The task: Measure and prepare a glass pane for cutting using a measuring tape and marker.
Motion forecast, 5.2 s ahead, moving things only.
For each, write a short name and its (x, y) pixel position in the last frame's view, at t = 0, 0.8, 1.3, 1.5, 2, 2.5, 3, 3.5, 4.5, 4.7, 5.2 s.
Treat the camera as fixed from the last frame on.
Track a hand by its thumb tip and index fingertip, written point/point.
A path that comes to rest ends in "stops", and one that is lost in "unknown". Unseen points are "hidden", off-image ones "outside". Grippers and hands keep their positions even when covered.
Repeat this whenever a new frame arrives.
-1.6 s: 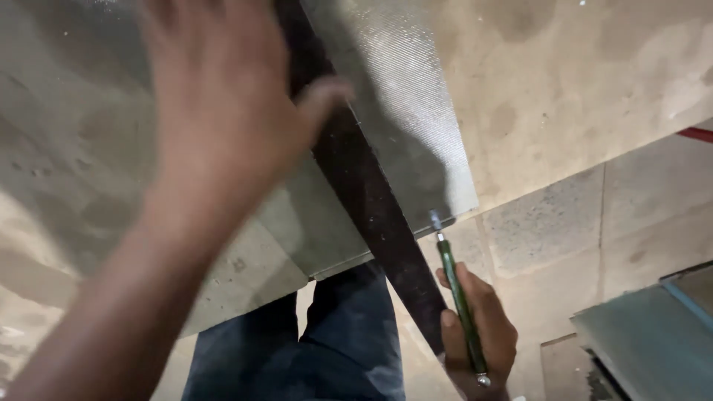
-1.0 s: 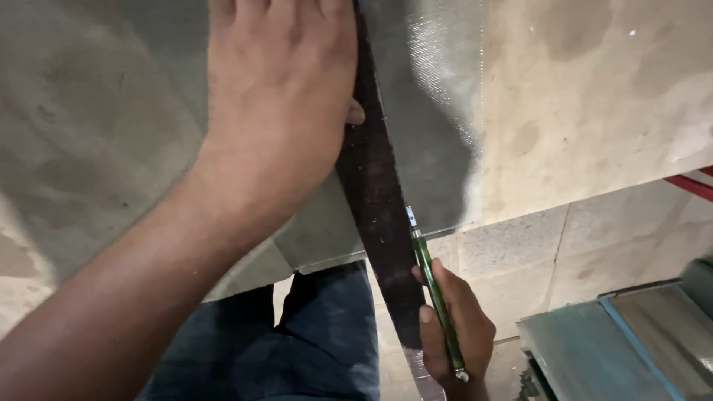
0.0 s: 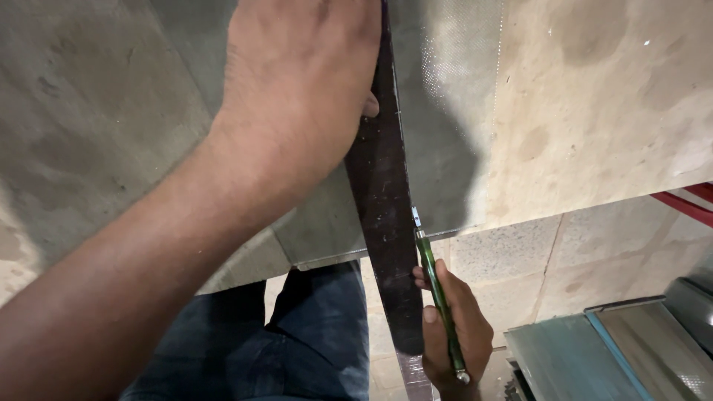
long dark straightedge: (382, 189) outside outside outside outside outside outside outside outside outside outside
green-handled glass cutter: (438, 295) (509, 207) hidden hidden hidden outside outside (333, 1) outside outside hidden
right hand: (432, 301)/(443, 263) (498, 221)/(513, 161) unknown

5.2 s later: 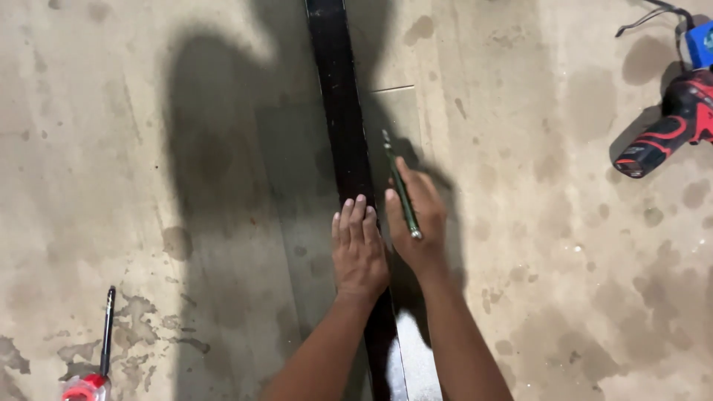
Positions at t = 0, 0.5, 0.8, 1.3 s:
long dark straightedge: (355, 195) (356, 185) stops
green-handled glass cutter: (401, 186) (384, 173) (381, 171) (402, 169)
right hand: (397, 191)/(404, 162) (379, 175)/(382, 147) (375, 177)/(378, 147) (389, 167)/(395, 138)

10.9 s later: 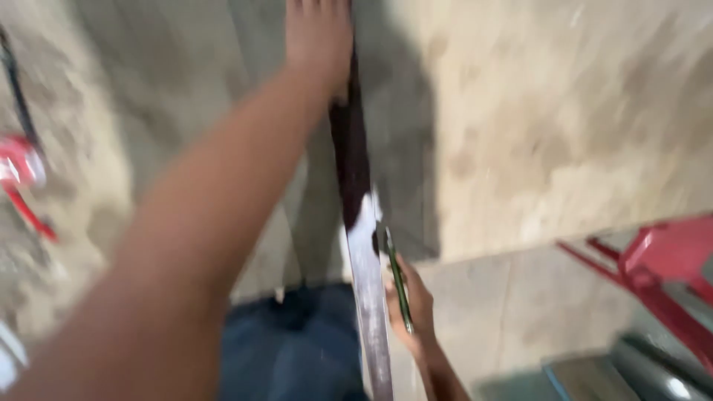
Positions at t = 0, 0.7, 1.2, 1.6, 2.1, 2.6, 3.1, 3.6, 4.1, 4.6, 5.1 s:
long dark straightedge: (353, 167) (319, 14) (322, 18) (320, 17) (329, 9) outside outside outside outside outside (323, 10)
green-handled glass cutter: (398, 282) outside outside outside outside outside outside outside outside outside outside
left hand: (332, 87)/outside (339, 123)/(329, 59) (340, 132)/(333, 76) (342, 127)/(333, 73) (343, 129)/(336, 69) (342, 129)/(337, 65) (343, 133)/(337, 62) (341, 131)/(335, 68) (345, 121)/(335, 62) (344, 121)/(336, 61) (345, 114)/(332, 69)
right hand: (389, 281)/(397, 255) outside outside outside outside outside outside outside outside outside outside

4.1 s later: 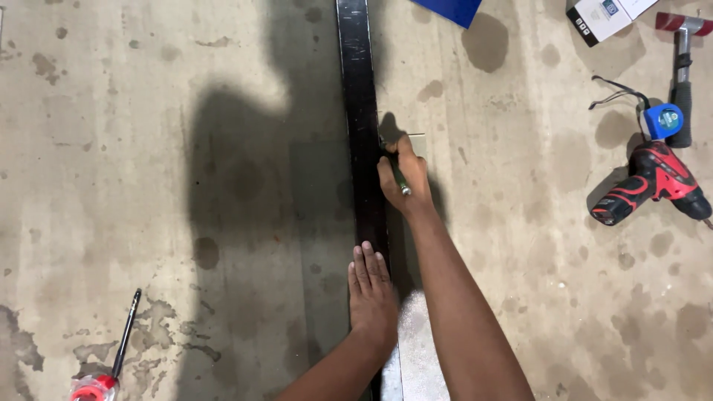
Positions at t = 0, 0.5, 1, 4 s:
long dark straightedge: (370, 207) (370, 208) (366, 211) (380, 351)
green-handled glass cutter: (396, 169) (396, 172) (391, 160) (414, 400)
left hand: (382, 300)/(376, 253) (382, 301)/(376, 253) (381, 291)/(371, 254) (360, 294)/(352, 260)
right hand: (387, 158)/(392, 150) (388, 159)/(393, 150) (382, 152)/(387, 144) (405, 386)/(410, 379)

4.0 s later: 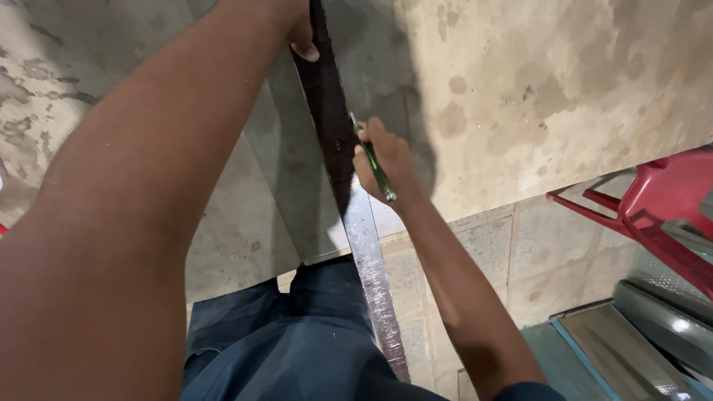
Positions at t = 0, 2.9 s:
green-handled glass cutter: (372, 159) (401, 260)
right hand: (361, 145)/(366, 137) (395, 255)/(396, 229)

